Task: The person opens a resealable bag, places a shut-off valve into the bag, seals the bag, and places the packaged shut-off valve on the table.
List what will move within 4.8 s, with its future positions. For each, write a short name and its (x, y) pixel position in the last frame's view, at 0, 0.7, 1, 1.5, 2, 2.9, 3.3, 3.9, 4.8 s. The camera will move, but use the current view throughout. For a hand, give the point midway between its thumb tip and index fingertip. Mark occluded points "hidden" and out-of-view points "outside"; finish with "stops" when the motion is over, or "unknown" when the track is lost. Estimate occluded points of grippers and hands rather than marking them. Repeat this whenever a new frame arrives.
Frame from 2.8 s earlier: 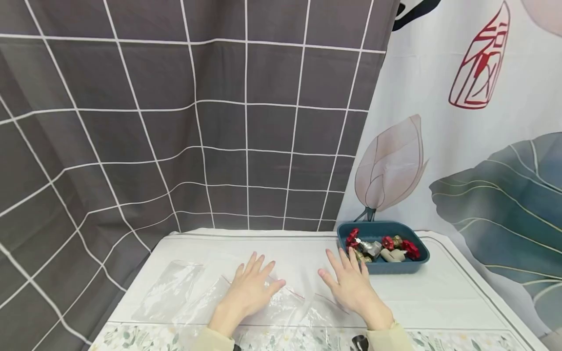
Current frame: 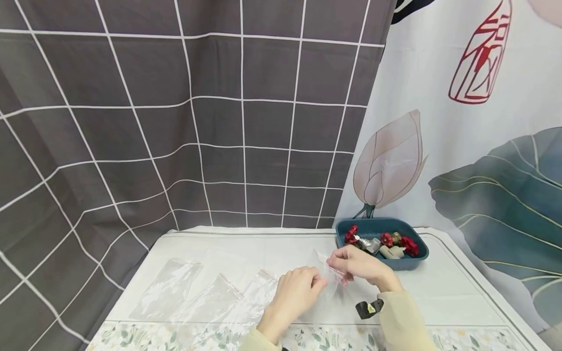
clear resealable bag: (318, 276) (302, 252) (297, 254) (293, 265) (293, 267) (294, 257) (294, 256) (295, 261) (297, 266)
left hand: (324, 286) (304, 248) (295, 249) (281, 254) (281, 256) (294, 246) (295, 249) (295, 250) (296, 254)
right hand: (336, 270) (317, 243) (305, 245) (308, 250) (308, 250) (308, 247) (308, 246) (309, 246) (347, 236)

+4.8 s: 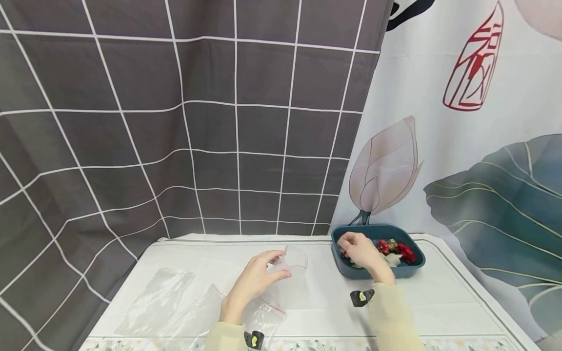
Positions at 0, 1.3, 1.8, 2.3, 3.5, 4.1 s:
brass shut-off valve with red handwheel: (354, 256) (354, 256) (351, 256) hidden (350, 234) (340, 243)
right hand: (343, 244) (367, 262) (362, 263) unknown

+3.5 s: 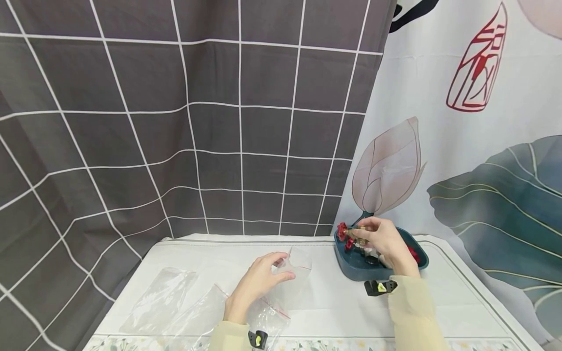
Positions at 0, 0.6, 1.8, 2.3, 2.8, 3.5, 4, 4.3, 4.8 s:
brass shut-off valve with red handwheel: (353, 234) (342, 243) (310, 257) (303, 260) (301, 264) (298, 271) (295, 286) (295, 284) (291, 280)
left hand: (295, 265) (296, 267) (300, 266) (305, 269) (308, 269) (308, 267) (307, 267) (302, 263) (298, 260)
right hand: (359, 229) (348, 238) (314, 250) (308, 255) (304, 255) (295, 261) (296, 260) (294, 254) (305, 259)

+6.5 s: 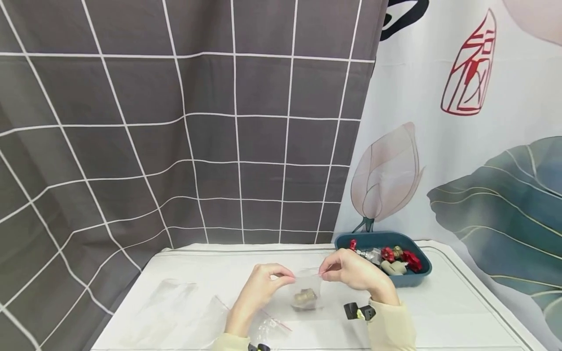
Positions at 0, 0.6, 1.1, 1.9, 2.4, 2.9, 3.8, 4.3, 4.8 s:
right hand: (325, 279) (322, 280) (322, 278) (301, 283) (303, 285) (307, 284) (301, 281) stops

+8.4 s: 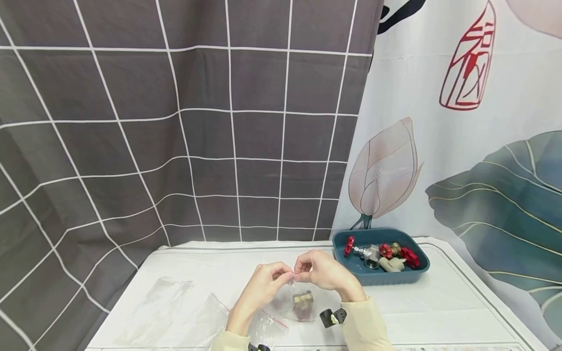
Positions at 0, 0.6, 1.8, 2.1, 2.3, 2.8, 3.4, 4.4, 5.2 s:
right hand: (300, 281) (303, 281) (310, 283) (309, 282) (309, 285) (314, 285) (313, 287) (318, 285) (322, 284)

